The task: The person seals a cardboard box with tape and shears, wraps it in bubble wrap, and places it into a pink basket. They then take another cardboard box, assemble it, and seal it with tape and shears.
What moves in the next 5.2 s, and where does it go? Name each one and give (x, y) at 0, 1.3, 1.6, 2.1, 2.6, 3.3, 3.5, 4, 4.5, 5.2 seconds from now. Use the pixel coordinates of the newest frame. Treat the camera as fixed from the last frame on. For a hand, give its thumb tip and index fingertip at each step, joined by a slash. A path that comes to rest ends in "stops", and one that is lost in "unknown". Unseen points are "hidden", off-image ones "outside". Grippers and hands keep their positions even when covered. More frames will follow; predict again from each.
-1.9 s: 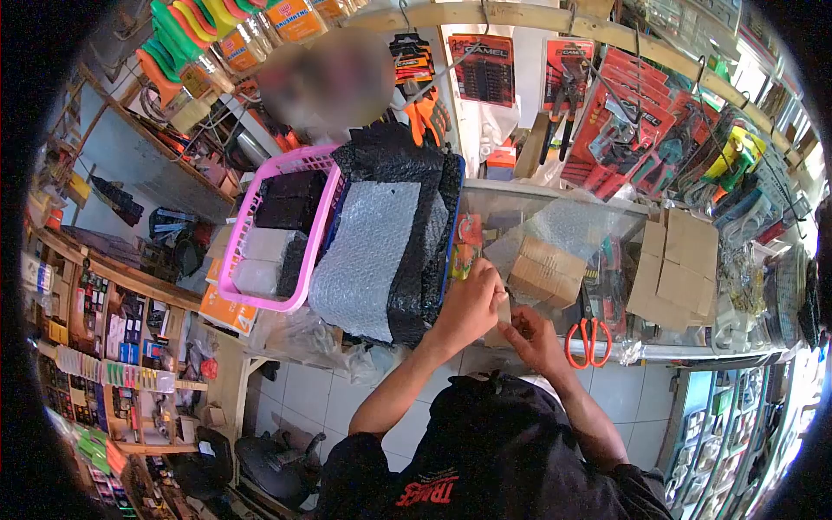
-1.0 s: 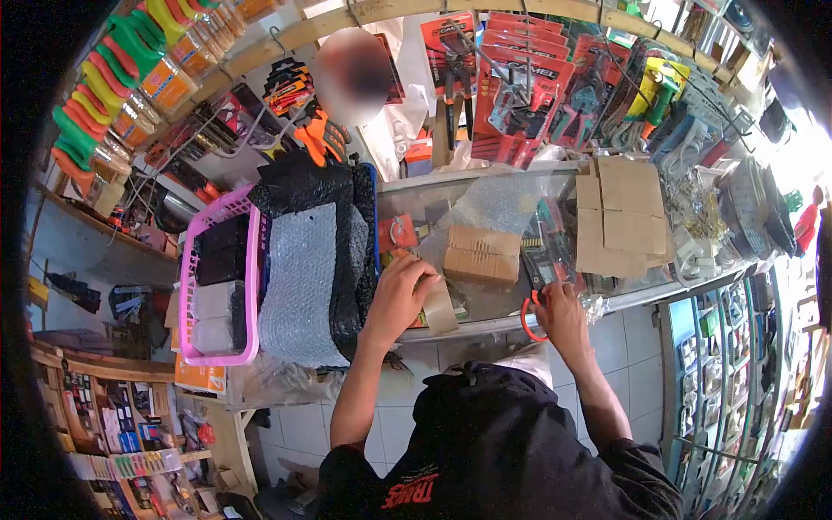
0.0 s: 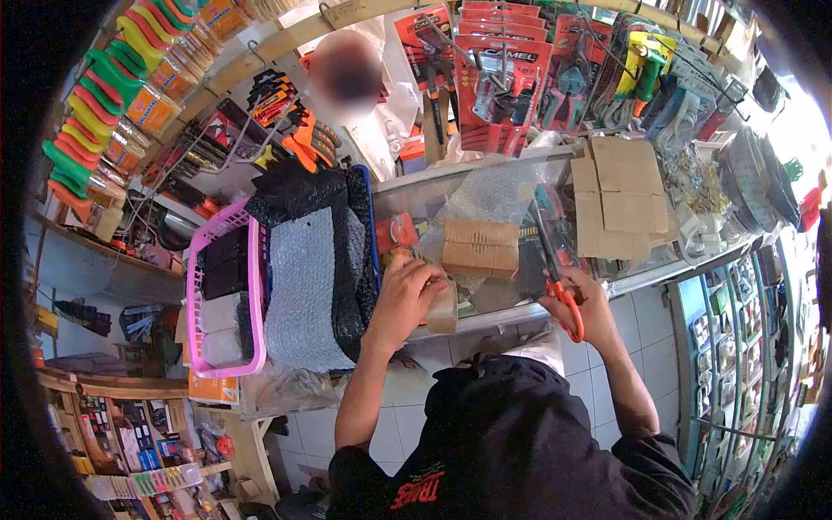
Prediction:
roll of clear tape: (438, 305) (440, 313) (440, 313) (440, 313) (441, 310) (433, 305) (434, 303) (438, 298) (408, 300) (409, 302)
orange-handled shears: (556, 285) (503, 297) (494, 298) (485, 296) (480, 286) (479, 272) (478, 271) (480, 269) (555, 245) (545, 269)
left hand: (442, 285)/(438, 276) (442, 294)/(440, 287) (444, 295)/(440, 287) (441, 295)/(438, 287) (437, 292)/(432, 284) (432, 275)/(425, 267) (418, 267)/(416, 258) (449, 306)/(409, 282) (438, 311)/(431, 276) (442, 350)/(433, 293)
right hand: (543, 307)/(551, 274) (504, 316)/(502, 280) (497, 313)/(494, 282) (485, 316)/(484, 279) (483, 310)/(476, 274) (487, 296)/(472, 261) (489, 288)/(472, 260) (487, 296)/(475, 256) (542, 257)/(560, 232) (537, 277)/(554, 258)

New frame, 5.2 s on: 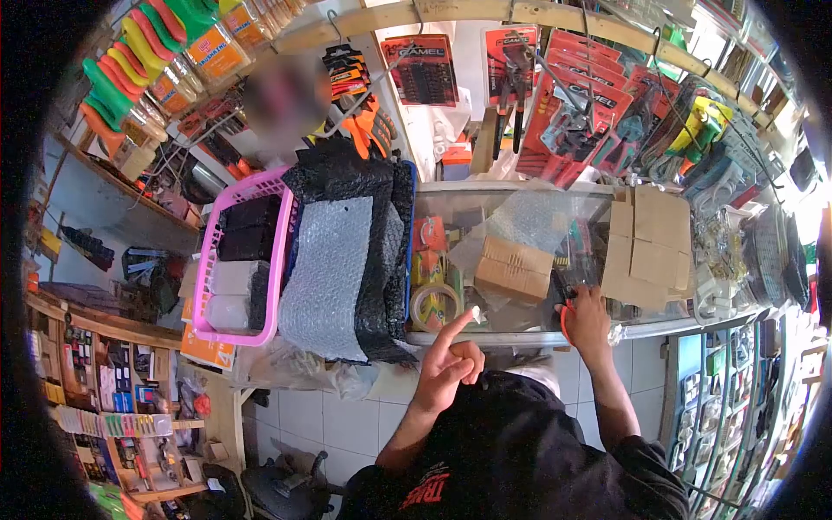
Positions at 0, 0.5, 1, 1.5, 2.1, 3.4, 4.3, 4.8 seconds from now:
small cardboard box: (514, 270) (514, 270) (514, 270) (514, 270) (513, 269) (495, 309) (532, 316) (531, 292)
left hand: (468, 364)/(466, 306) (483, 361)/(492, 310) (538, 376)/(532, 310) (529, 362)/(528, 308) (536, 306)/(482, 271) (519, 333)/(455, 297) (510, 341)/(544, 294) (532, 336)/(549, 285)
right hand: (559, 308)/(578, 293) (568, 318)/(576, 294) (562, 320)/(555, 299) (553, 314)/(565, 304) (547, 245)/(548, 219) (527, 263)/(521, 240) (586, 265)/(576, 255) (592, 320)/(578, 314)

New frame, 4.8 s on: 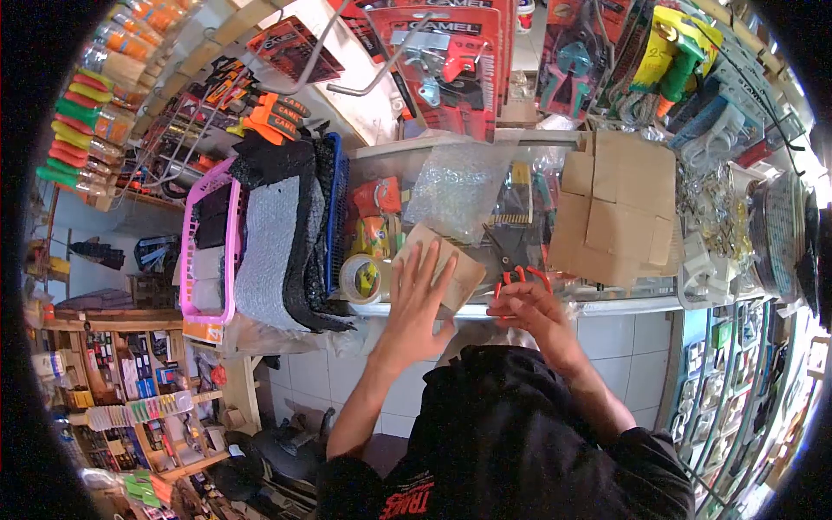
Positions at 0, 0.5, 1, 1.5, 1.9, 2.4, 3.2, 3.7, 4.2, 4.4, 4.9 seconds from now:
left hand: (448, 314)/(459, 260) (462, 304)/(456, 275) (464, 305)/(459, 277) (463, 306)/(459, 281) stops
right hand: (516, 301)/(504, 291) (501, 307)/(489, 298) (500, 307)/(486, 295) (492, 300)/(479, 291) (443, 208)/(452, 175) (474, 226)/(467, 196) (500, 304)/(482, 308) (501, 294)/(478, 300) (501, 291)/(480, 294) (503, 289)/(487, 304) (501, 290)/(480, 296)

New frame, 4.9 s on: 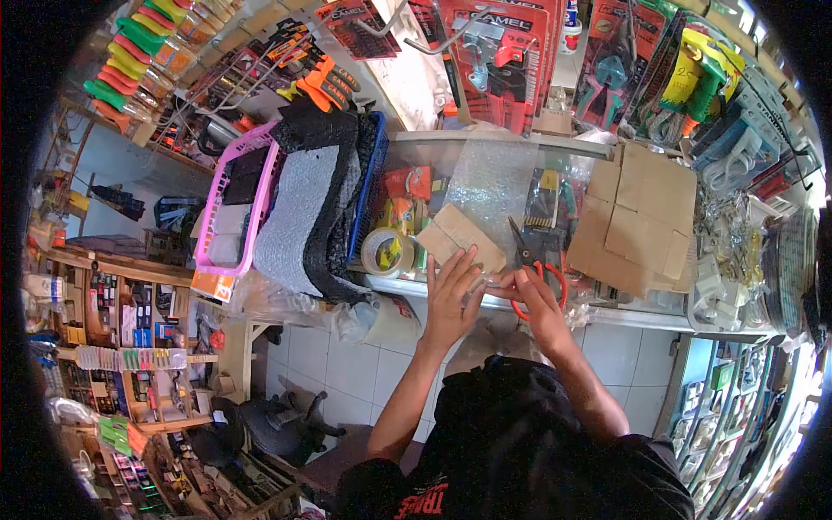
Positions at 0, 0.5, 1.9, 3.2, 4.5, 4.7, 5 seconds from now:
left hand: (481, 287)/(479, 267) (482, 287)/(476, 267) (482, 288)/(484, 271) (481, 288)/(485, 272) (497, 278)/(491, 283) (489, 273)/(481, 277) (488, 270)/(480, 276)
right hand: (520, 274)/(499, 280) (520, 275)/(500, 284) (514, 277)/(500, 282) (487, 277)/(506, 285) (516, 311)/(536, 323) (516, 305)/(533, 313) (516, 295)/(530, 299)

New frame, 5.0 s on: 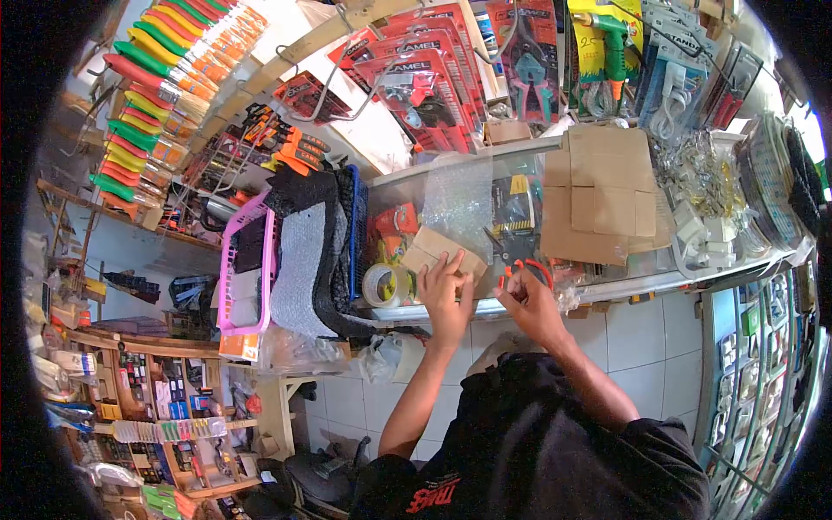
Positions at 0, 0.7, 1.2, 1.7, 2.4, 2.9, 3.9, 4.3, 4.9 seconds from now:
small cardboard box: (443, 261) (446, 262) (447, 264) (441, 261) (444, 256) (463, 294) (455, 314) (458, 332) (463, 353)
left hand: (470, 278)/(462, 284) (473, 277)/(462, 284) (461, 295)/(460, 267) (465, 293)/(452, 257) (430, 275)/(394, 247) (445, 340)/(397, 315) (439, 363)/(396, 304) (443, 385)/(391, 325) (429, 349)/(436, 330)
right hand: (498, 292)/(513, 294) (513, 291)/(523, 294) (473, 317)/(473, 276) (469, 310)/(461, 268) (459, 305)/(489, 257) (485, 321)/(517, 260) (488, 355)/(511, 276) (484, 385)/(509, 291) (488, 336)/(502, 314)

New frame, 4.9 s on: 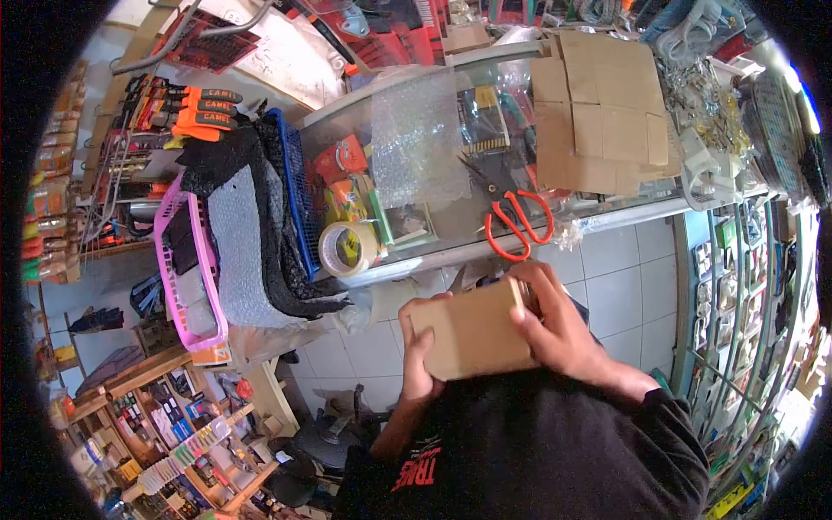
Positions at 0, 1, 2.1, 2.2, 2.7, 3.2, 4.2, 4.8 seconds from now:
small cardboard box: (473, 331) (473, 299) (470, 299) (468, 298) (453, 294) (418, 243) (407, 234) (406, 235)
left hand: (429, 332)/(426, 299) (420, 297)/(447, 282) (400, 313)/(440, 290) (397, 330)/(438, 297) (410, 307)/(419, 281) (384, 259)/(405, 266) (450, 256)/(412, 215) (452, 256)/(423, 219)
right hand: (510, 315)/(513, 274) (505, 338)/(505, 249) (515, 321)/(502, 246) (513, 322)/(503, 249) (496, 318)/(498, 259) (450, 230)/(459, 228) (444, 225)/(446, 201) (449, 220)/(450, 205)

